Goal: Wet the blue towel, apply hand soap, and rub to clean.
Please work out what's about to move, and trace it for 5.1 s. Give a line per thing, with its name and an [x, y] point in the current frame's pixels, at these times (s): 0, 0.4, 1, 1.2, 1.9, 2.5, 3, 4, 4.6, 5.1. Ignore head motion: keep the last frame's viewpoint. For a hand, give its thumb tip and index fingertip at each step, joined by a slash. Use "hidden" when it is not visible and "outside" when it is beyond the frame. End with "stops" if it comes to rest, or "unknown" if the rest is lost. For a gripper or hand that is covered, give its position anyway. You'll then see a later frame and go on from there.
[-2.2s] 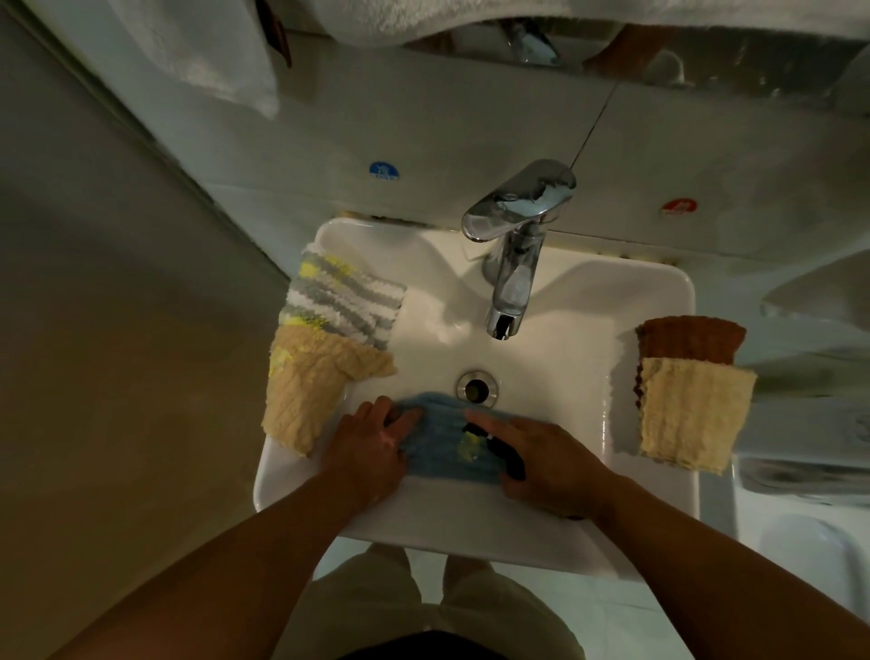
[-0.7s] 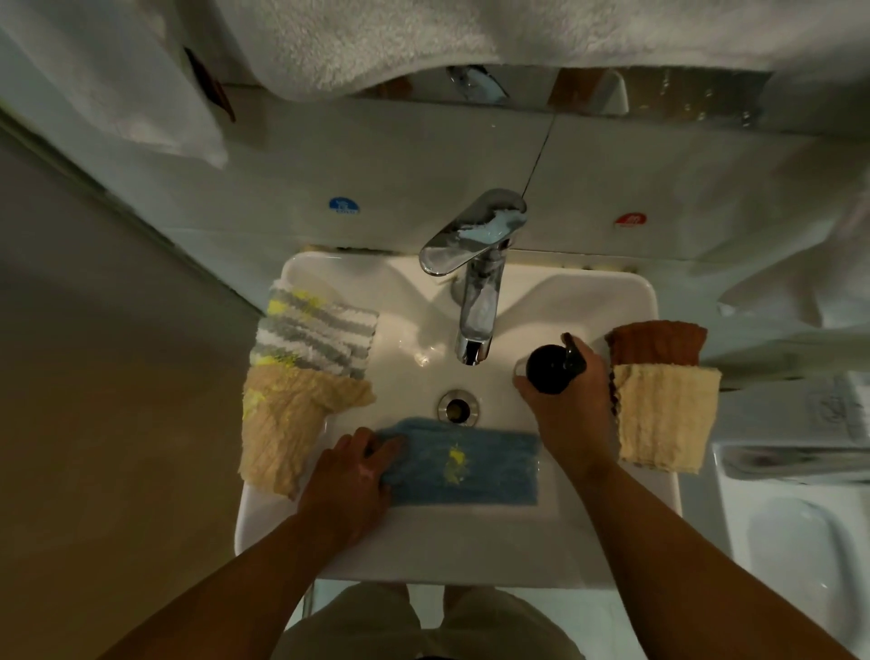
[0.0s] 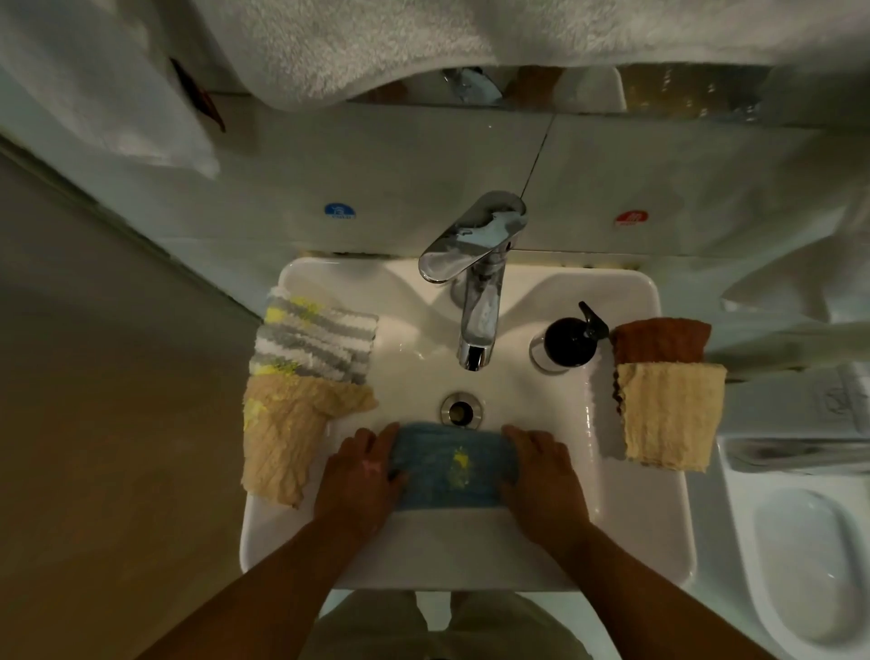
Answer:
blue towel: [454, 465] [458, 463] [452, 421] [461, 430] [467, 417] [466, 429] [453, 414] [456, 426] [472, 440] [458, 437]
left hand: [404, 470]/[391, 426] [415, 463]/[411, 460] [442, 395]/[442, 400] [455, 409]/[468, 420] [444, 412]/[458, 425] [471, 407]/[474, 419] [448, 393]/[447, 407] [437, 406]/[448, 426] [477, 413]/[480, 423] [433, 414]/[434, 428]
right hand: [497, 474]/[505, 434] [483, 462]/[486, 456] [460, 399]/[449, 404] [472, 384]/[460, 401] [453, 399]/[452, 413] [471, 389]/[466, 405] [460, 403]/[453, 415] [445, 409]/[447, 421] [477, 392]/[474, 411] [487, 392]/[481, 386]

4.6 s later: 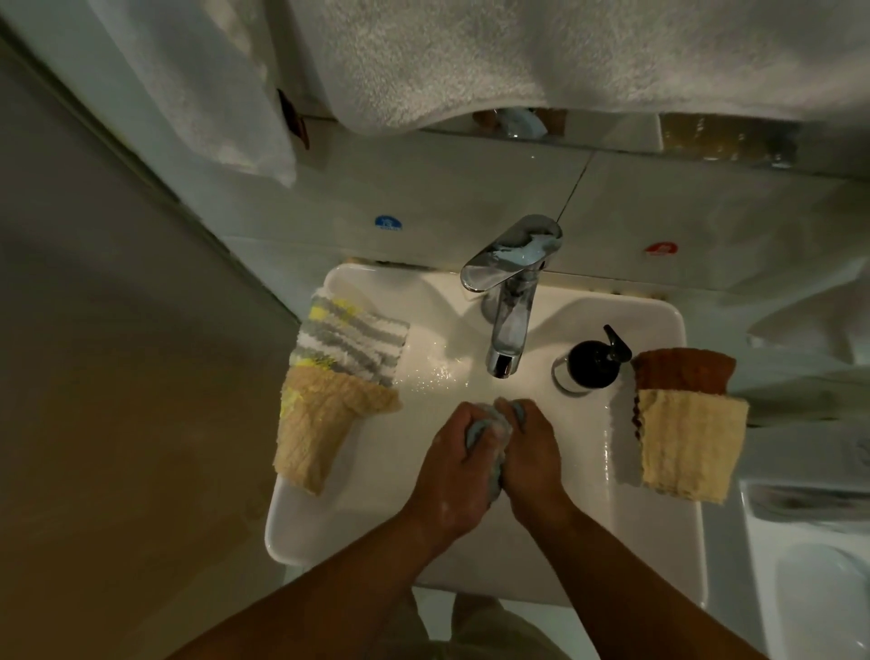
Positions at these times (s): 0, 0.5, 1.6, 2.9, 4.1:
blue towel: [492, 446] [478, 443] [477, 431] [485, 431] [473, 436]
left hand: [500, 420]/[502, 430] [456, 418]/[456, 431] [464, 408]/[476, 422] [477, 421]/[490, 439] [466, 410]/[472, 421]
right hand: [500, 402]/[495, 420] [508, 404]/[503, 398] [480, 401]/[476, 434] [489, 395]/[488, 416] [473, 429]/[471, 442]

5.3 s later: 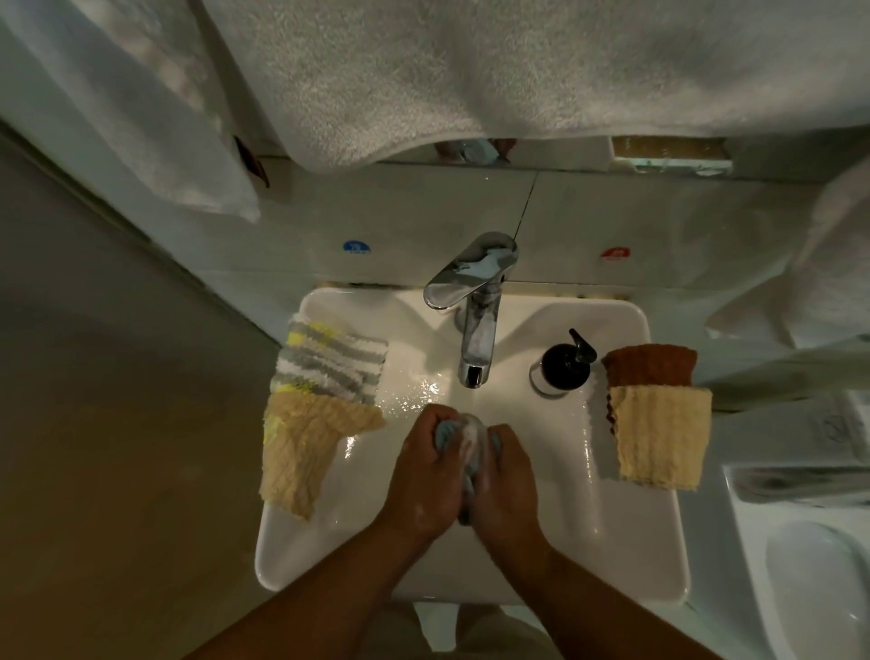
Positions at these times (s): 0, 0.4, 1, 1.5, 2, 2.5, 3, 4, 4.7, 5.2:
blue towel: [466, 452] [471, 457] [456, 438] [470, 446] [475, 459] [453, 470] [458, 476] [466, 454] [462, 450] [461, 448]
left hand: [460, 430]/[463, 429] [475, 436]/[472, 436] [452, 416]/[454, 424] [470, 444]/[475, 459] [474, 450]/[478, 453] [437, 427]/[453, 438] [440, 429]/[445, 415] [463, 439]/[462, 436] [453, 432]/[454, 437] [455, 437]/[441, 401]
right hand: [467, 437]/[467, 453] [474, 434]/[474, 450] [464, 430]/[463, 440] [479, 399]/[479, 422] [487, 398]/[491, 420] [433, 484]/[427, 442] [453, 457]/[455, 456] [466, 424]/[472, 438] [468, 402]/[470, 425] [469, 430]/[465, 430]

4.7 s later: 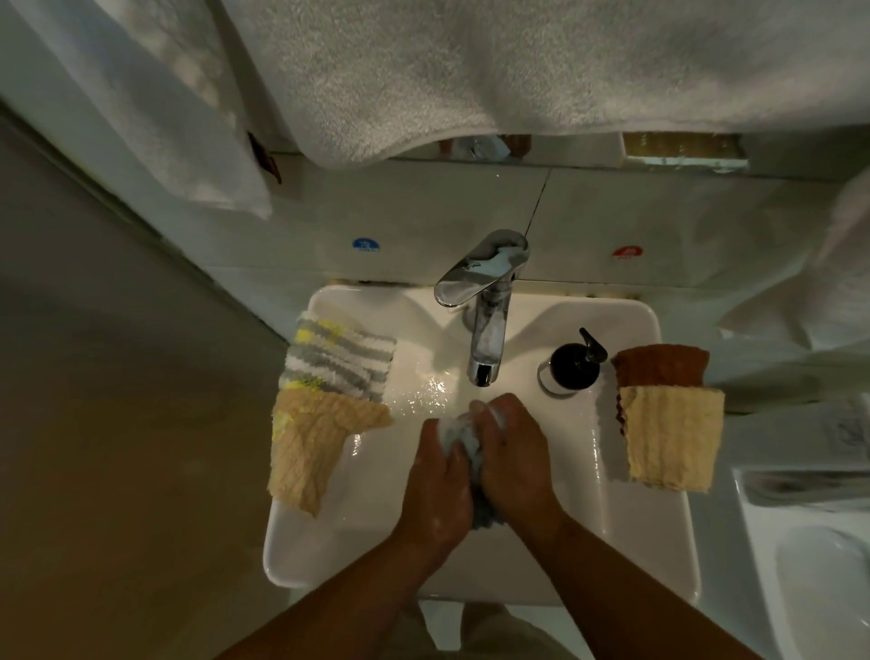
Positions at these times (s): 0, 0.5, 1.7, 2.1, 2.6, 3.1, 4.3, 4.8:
blue towel: [470, 449] [469, 447] [458, 436] [449, 440] [439, 441] [453, 442] [447, 464] [448, 450]
left hand: [461, 430]/[462, 436] [463, 436]/[449, 399] [465, 414]/[460, 433] [457, 418]/[456, 425] [440, 421]/[442, 428] [444, 429]/[452, 432] [443, 419]/[439, 415] [435, 423]/[441, 431]
right hand: [477, 401]/[478, 424] [478, 428]/[473, 428] [469, 423]/[454, 439] [469, 437]/[453, 448] [457, 443]/[450, 450] [454, 427]/[453, 438] [456, 444]/[456, 454] [450, 432]/[450, 440]

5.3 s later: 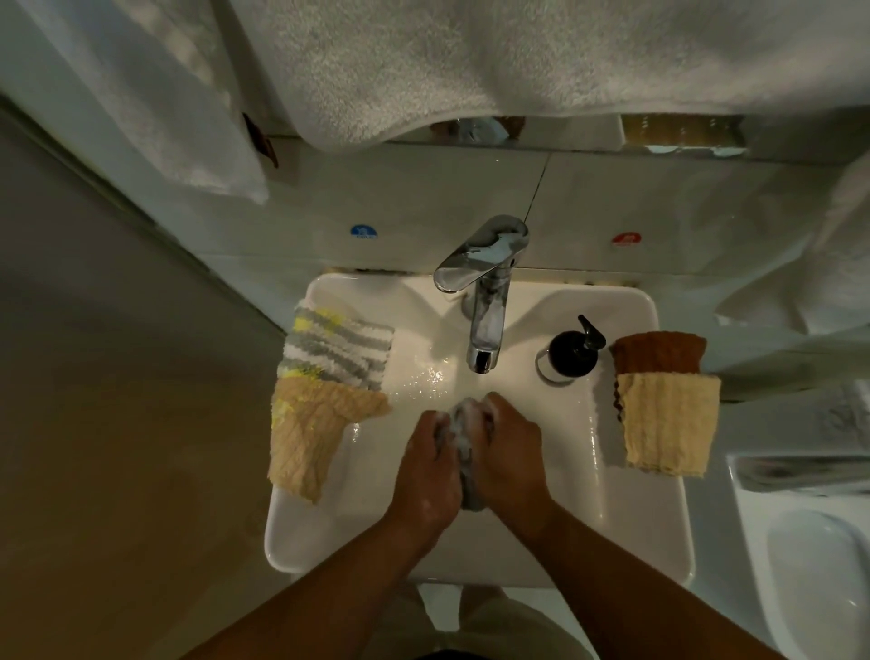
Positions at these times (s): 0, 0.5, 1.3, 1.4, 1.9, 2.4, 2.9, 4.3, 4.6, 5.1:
blue towel: [462, 446] [469, 429] [461, 427] [456, 427] [467, 441] [466, 432] [424, 409] [445, 431] [461, 425] [465, 430]
left hand: [451, 428]/[460, 432] [451, 408]/[460, 398] [472, 426]/[465, 410] [457, 416]/[450, 401] [455, 392]/[468, 416] [452, 404]/[458, 422] [413, 375]/[421, 378] [443, 405]/[447, 402] [471, 415]/[465, 405] [459, 407]/[456, 413]
right hand: [464, 407]/[470, 425] [476, 398]/[461, 398] [492, 379]/[465, 422] [476, 394]/[456, 413] [473, 389]/[458, 427] [470, 389]/[465, 419] [419, 400]/[430, 368] [447, 404]/[435, 411] [479, 394]/[475, 407] [459, 410]/[456, 413]

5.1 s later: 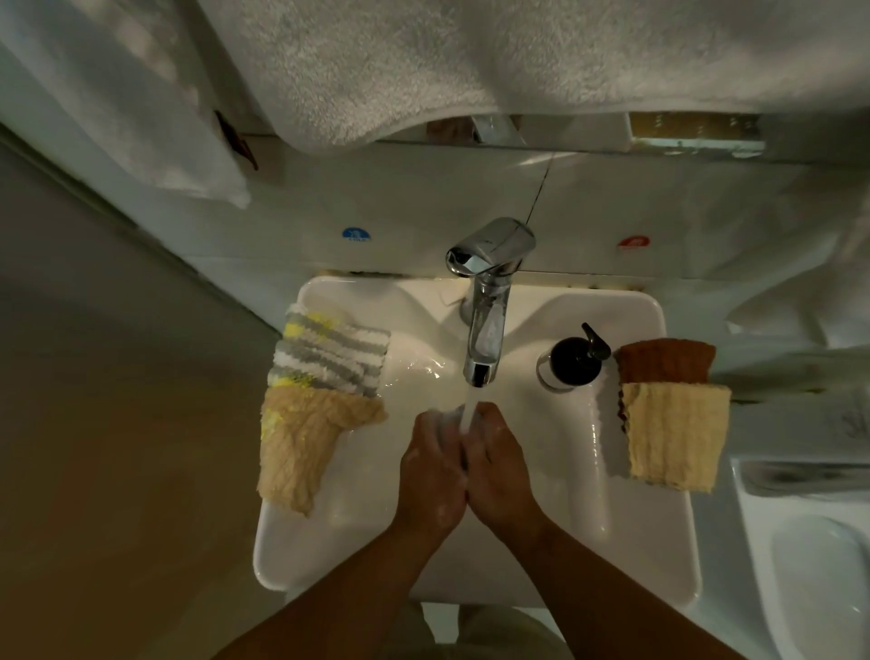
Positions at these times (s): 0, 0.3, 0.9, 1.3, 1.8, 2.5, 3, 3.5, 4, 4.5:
left hand: [456, 418]/[453, 424] [468, 431]/[455, 413] [445, 447]/[439, 413] [452, 437]/[439, 427] [474, 435]/[441, 402] [426, 419]/[432, 417] [451, 444]/[463, 448] [442, 441]/[435, 424] [459, 432]/[455, 406] [458, 437]/[460, 416]
right hand: [457, 421]/[453, 424] [444, 419]/[446, 433] [450, 427]/[463, 408] [457, 426]/[449, 416] [479, 429]/[457, 441] [464, 452]/[461, 432] [448, 436]/[457, 427] [468, 424]/[460, 430] [484, 409]/[478, 427] [480, 414]/[465, 418]

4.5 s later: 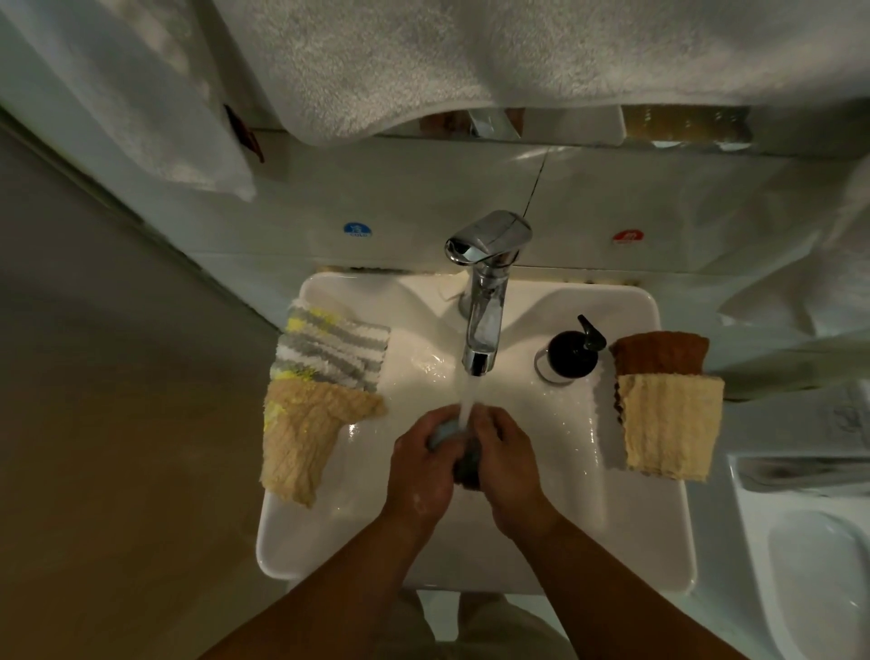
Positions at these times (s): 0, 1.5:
left hand: [457, 427]/[459, 407] [437, 418]/[452, 420]

